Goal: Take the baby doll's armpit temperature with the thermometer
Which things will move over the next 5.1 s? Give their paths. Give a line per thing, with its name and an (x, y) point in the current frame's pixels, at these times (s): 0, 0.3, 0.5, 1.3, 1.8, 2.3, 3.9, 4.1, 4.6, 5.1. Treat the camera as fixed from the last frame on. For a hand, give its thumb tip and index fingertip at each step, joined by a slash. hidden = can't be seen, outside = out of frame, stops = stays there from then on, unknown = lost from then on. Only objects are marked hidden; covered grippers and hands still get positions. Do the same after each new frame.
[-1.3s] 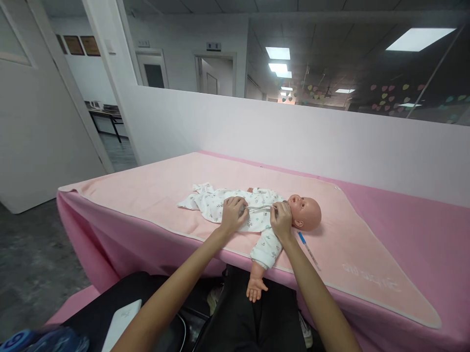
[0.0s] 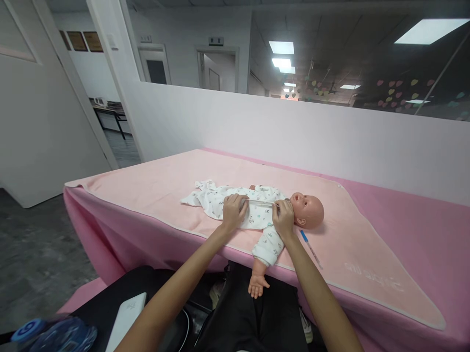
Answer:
left hand: (246, 201)/(248, 201) (237, 200)/(244, 194) (260, 193)/(264, 189) (273, 204)/(272, 204) (270, 187)/(266, 192) (268, 203)/(270, 199) (267, 177)/(274, 178) (270, 180)/(273, 183) (250, 194)/(253, 199) (260, 185)/(262, 186)
right hand: (276, 205)/(273, 208) (276, 206)/(274, 209) (275, 206)/(272, 206) (313, 255)/(314, 253) (324, 260)/(321, 260) (323, 261)/(320, 261) (277, 189)/(275, 194) (282, 186)/(282, 186) (286, 200)/(284, 202) (298, 198)/(295, 202)

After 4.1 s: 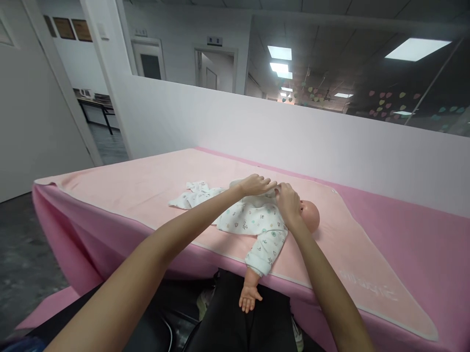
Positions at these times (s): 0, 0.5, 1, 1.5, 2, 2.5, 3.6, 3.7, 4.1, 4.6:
left hand: (266, 184)/(269, 187) (245, 198)/(248, 203) (255, 189)/(257, 190) (261, 190)/(257, 193) (261, 191)/(257, 197) stops
right hand: (278, 190)/(278, 191) (282, 205)/(279, 207) (294, 204)/(291, 207) (313, 199)/(302, 203) (315, 200)/(308, 203) unknown

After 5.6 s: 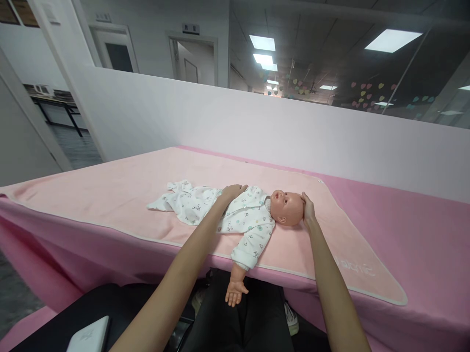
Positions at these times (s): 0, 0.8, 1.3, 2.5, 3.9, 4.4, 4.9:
left hand: (248, 187)/(243, 194) (247, 187)/(243, 194) (247, 187)/(243, 193) (248, 187)/(243, 194) (248, 187)/(243, 194) (248, 187)/(243, 194) (244, 183)/(244, 184)

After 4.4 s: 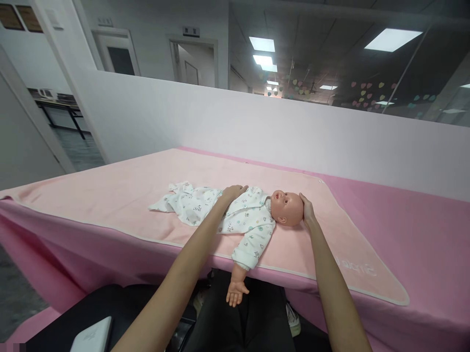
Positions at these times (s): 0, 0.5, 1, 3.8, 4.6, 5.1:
thermometer with blue tip: hidden hidden hidden (264, 178) (278, 211) (300, 239)
left hand: (248, 187)/(244, 194) (245, 184)/(245, 185) (259, 207)/(265, 198) (261, 195)/(262, 197) (261, 200)/(262, 197) (259, 199)/(262, 199)
right hand: (299, 193)/(291, 196) (300, 193)/(289, 196) (301, 193)/(289, 196) (292, 178)/(293, 176) (300, 216)/(303, 211) (316, 249)/(313, 248)

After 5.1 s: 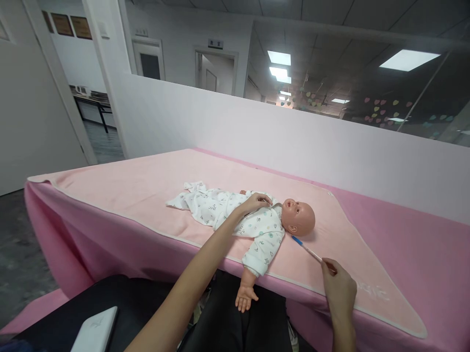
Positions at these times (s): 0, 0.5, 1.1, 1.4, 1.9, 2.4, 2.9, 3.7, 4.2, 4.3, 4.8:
left hand: (269, 206)/(272, 206) (269, 200)/(270, 196) (271, 206)/(271, 203) (272, 206)/(270, 201) (271, 205)/(270, 203) (271, 210)/(271, 205) stops
right hand: (325, 263)/(322, 262) (275, 214)/(271, 213) (273, 209)/(269, 203) (272, 209)/(269, 205) (272, 209)/(268, 206) (272, 212)/(271, 204) (271, 213)/(269, 206) (272, 211)/(271, 207) stops

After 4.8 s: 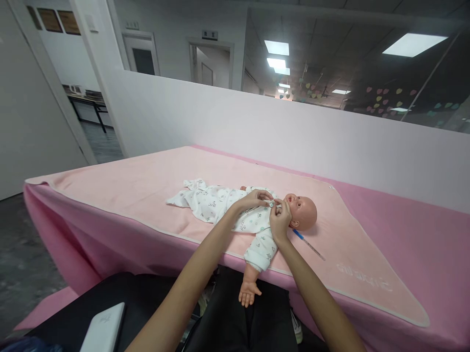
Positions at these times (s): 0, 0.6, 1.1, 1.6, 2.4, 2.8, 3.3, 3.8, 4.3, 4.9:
left hand: (271, 208)/(273, 201) (256, 211)/(258, 206) (247, 210)/(251, 210) (243, 211)/(250, 207) (255, 209)/(257, 205) stops
right hand: (275, 205)/(272, 202) (269, 206)/(263, 203) (260, 206)/(258, 204) (263, 212)/(259, 208) (260, 207)/(255, 205) stops

